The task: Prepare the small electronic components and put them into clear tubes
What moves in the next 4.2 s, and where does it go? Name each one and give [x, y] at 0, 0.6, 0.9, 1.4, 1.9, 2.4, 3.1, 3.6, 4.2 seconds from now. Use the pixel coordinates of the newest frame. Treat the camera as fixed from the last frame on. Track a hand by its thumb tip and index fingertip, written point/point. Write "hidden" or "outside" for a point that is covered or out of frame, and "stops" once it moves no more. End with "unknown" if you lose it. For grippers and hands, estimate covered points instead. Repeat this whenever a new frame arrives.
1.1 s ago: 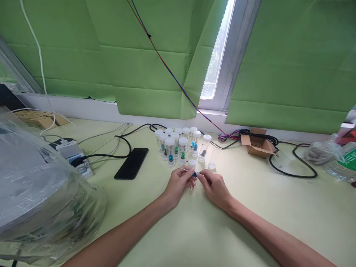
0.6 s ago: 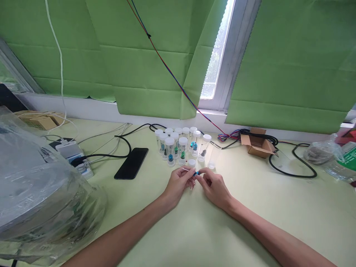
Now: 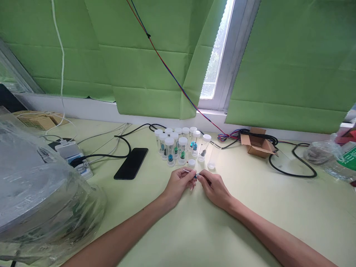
small blue electronic component: [196, 176] [194, 173] [197, 176] [195, 178] hidden hidden [193, 182] [193, 182] [189, 168]
left hand: [197, 171]/[196, 174] [194, 168]/[195, 173] [197, 169]/[195, 174] [196, 172]/[197, 177] [196, 174]/[196, 180] [196, 176]/[196, 182] [198, 172]/[199, 176] [196, 171]/[196, 177] [182, 158]/[182, 165]
right hand: [199, 176]/[202, 184] [204, 172]/[205, 183] [221, 161]/[224, 158] [211, 160]/[219, 150] [209, 162]/[212, 156] [207, 164]/[213, 154] [207, 164]/[212, 153] [207, 167]/[209, 156] [204, 171]/[200, 163]

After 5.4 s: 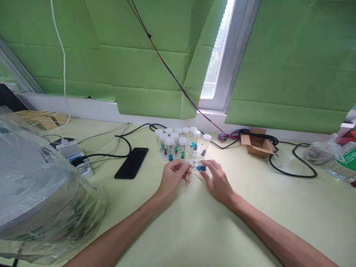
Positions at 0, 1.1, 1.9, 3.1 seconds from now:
small blue electronic component: [201, 168] [202, 168] [189, 168] [191, 177]
clear plastic tube with white cap: [192, 165] [192, 165] [191, 170] [192, 178]
left hand: [190, 163]/[191, 171] [189, 162]/[189, 160] [194, 168]/[182, 149] [193, 170]/[191, 162]
right hand: [203, 172]/[199, 162] [201, 172]/[199, 161] [193, 178]/[194, 164] [205, 177]/[206, 181]

